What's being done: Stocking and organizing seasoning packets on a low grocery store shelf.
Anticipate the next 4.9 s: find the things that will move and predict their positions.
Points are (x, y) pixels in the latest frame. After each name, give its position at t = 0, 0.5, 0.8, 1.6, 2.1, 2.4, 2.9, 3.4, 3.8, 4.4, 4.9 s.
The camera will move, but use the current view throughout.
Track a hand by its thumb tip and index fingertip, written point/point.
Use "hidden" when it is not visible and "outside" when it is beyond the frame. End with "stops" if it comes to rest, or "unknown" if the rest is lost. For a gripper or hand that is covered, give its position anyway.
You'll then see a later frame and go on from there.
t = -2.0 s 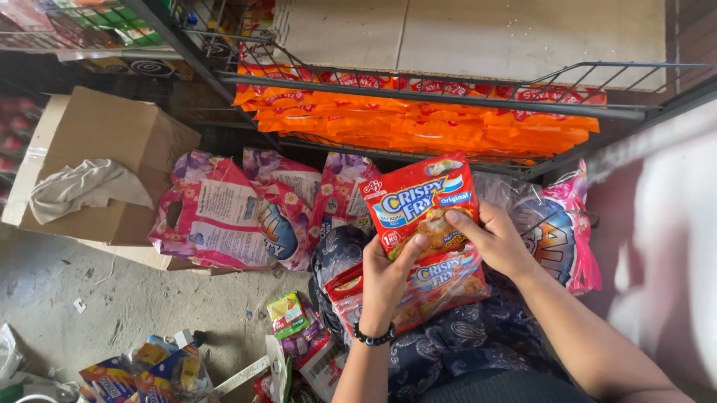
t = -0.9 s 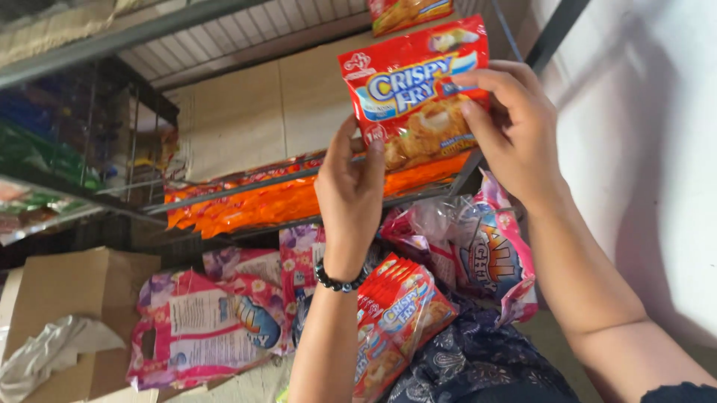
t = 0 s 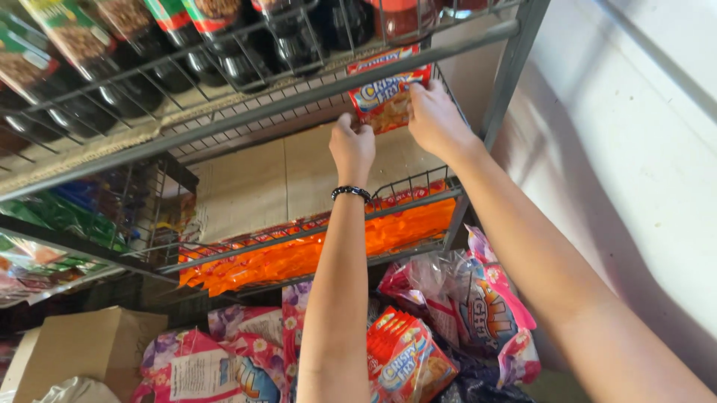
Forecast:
red Crispy Fry packet: (389, 92) (390, 85) (393, 77) (394, 78) (387, 75) (388, 74) (393, 75) (312, 182) stops
left hand: (362, 124)/(358, 124) (376, 113)/(372, 106) (380, 104)/(373, 93) (384, 107)/(373, 100) (389, 107)/(373, 89) (390, 109)/(371, 87) (377, 105)/(357, 97) (321, 241)/(314, 216) outside/(336, 392) outside outside
right hand: (412, 103)/(413, 96) (411, 100)/(407, 65) (412, 95)/(406, 67) (408, 89)/(402, 82) (405, 80)/(402, 68) (408, 78)/(402, 63) (408, 87)/(406, 72) (352, 182)/(353, 174) (384, 390)/(377, 381) outside/(358, 395) outside/(381, 396)

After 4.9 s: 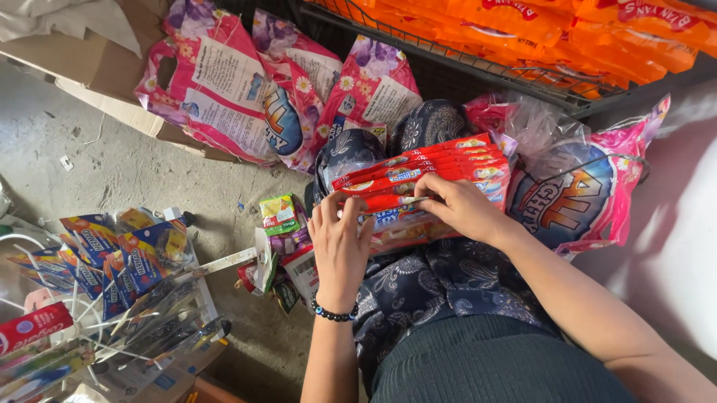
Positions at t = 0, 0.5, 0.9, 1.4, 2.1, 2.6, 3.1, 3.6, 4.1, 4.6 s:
red Crispy Fry packet: (389, 216) (409, 197) (420, 162) (412, 154) (463, 139) (668, 56) outside outside outside outside
left hand: (370, 220)/(358, 200) (387, 193)/(375, 188) (409, 191)/(400, 168) (409, 196)/(407, 183) (457, 170)/(460, 156) (568, 78)/(559, 78) outside outside outside outside
right hand: (420, 208)/(423, 197) (440, 176)/(437, 155) (438, 175)/(432, 166) (446, 180)/(437, 165) (507, 160)/(496, 141) (671, 122)/outside outside outside outside outside

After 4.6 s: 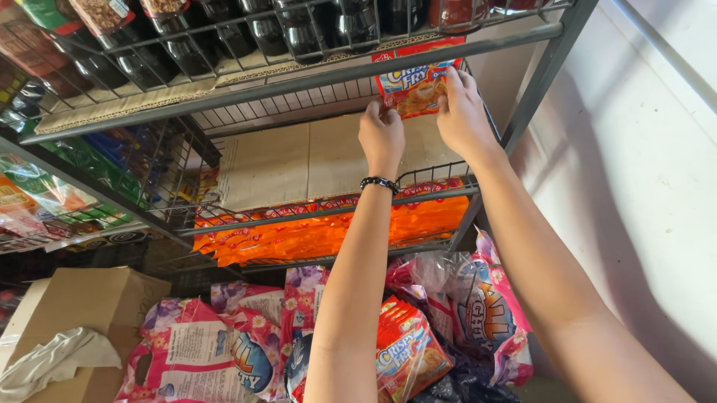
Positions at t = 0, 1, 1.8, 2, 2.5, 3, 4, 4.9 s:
left hand: (389, 109)/(388, 102) (411, 101)/(405, 89) (415, 99)/(407, 91) (414, 101)/(406, 93) (412, 100)/(400, 90) (416, 108)/(406, 94) (417, 113)/(408, 103) (351, 247)/(348, 233)
right hand: (445, 96)/(451, 63) (445, 82)/(448, 66) (445, 82)/(453, 48) (441, 89)/(454, 69) (443, 75)/(445, 51) (439, 84)/(444, 76) (439, 87)/(447, 82) (413, 194)/(410, 188)

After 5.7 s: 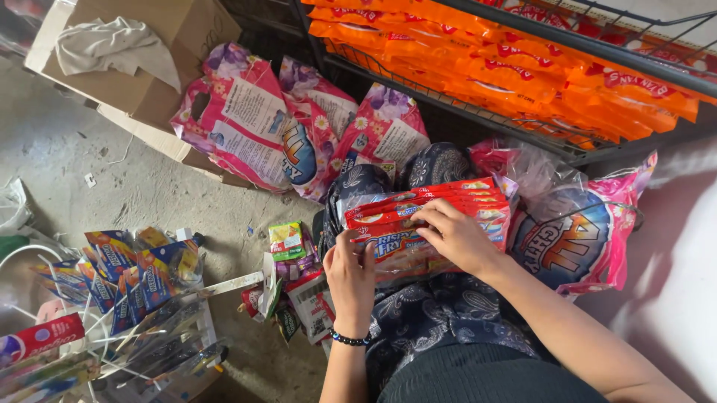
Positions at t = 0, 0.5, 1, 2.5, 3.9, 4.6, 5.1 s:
red Crispy Fry packet: (390, 244) (391, 242) (395, 234) (480, 151) outside outside outside
left hand: (370, 244)/(356, 232) (365, 246)/(352, 243) (375, 254)/(372, 248) (454, 192)/(459, 174) outside outside outside
right hand: (419, 233)/(416, 221) (419, 232)/(416, 211) (428, 241)/(419, 220) (526, 189)/(561, 129) outside outside outside

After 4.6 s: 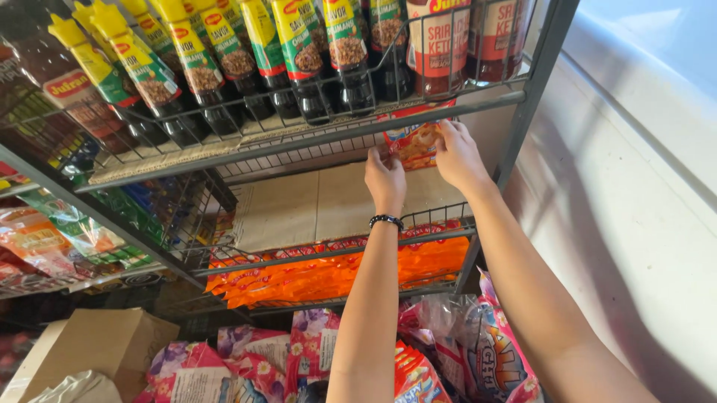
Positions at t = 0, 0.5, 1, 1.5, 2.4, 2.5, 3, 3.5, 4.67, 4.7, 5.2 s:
red Crispy Fry packet: (417, 134) (421, 134) (422, 136) (419, 135) (420, 140) (421, 139) (421, 140) (421, 138) (355, 219) stops
left hand: (393, 153)/(387, 148) (403, 158)/(397, 149) (412, 162)/(404, 154) (417, 163)/(402, 152) (418, 168)/(404, 148) (418, 169)/(403, 152) (419, 169)/(405, 149) (420, 170)/(408, 153) (335, 370)/(333, 353) (334, 381)/(332, 364) outside
right hand: (440, 137)/(441, 117) (444, 141)/(447, 123) (441, 145)/(446, 138) (433, 156)/(445, 140) (441, 177)/(440, 176) (440, 178)/(442, 176) (439, 182)/(438, 182) (439, 185)/(437, 184) (367, 316)/(367, 310) (365, 330)/(366, 325) outside

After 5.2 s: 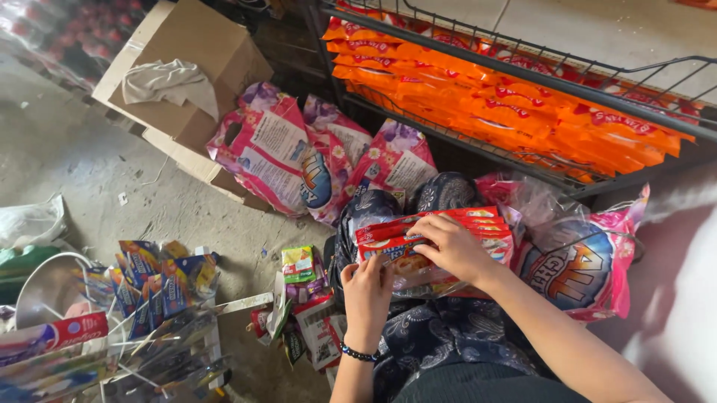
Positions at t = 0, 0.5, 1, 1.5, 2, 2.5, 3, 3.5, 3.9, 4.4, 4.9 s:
red Crispy Fry packet: (395, 253) (394, 253) (400, 243) (409, 241) (423, 207) (523, 161) outside outside outside outside outside
left hand: (388, 266)/(386, 259) (378, 271)/(354, 256) (377, 261)/(362, 251) (387, 244)/(383, 237) (401, 232)/(399, 230) (474, 185)/(474, 175) (654, 49)/(644, 43) outside outside outside outside
right hand: (415, 250)/(412, 236) (424, 243)/(417, 235) (437, 223)/(427, 223) (434, 238)/(444, 237) (454, 214)/(444, 207) (572, 185)/(598, 148) outside outside outside outside outside

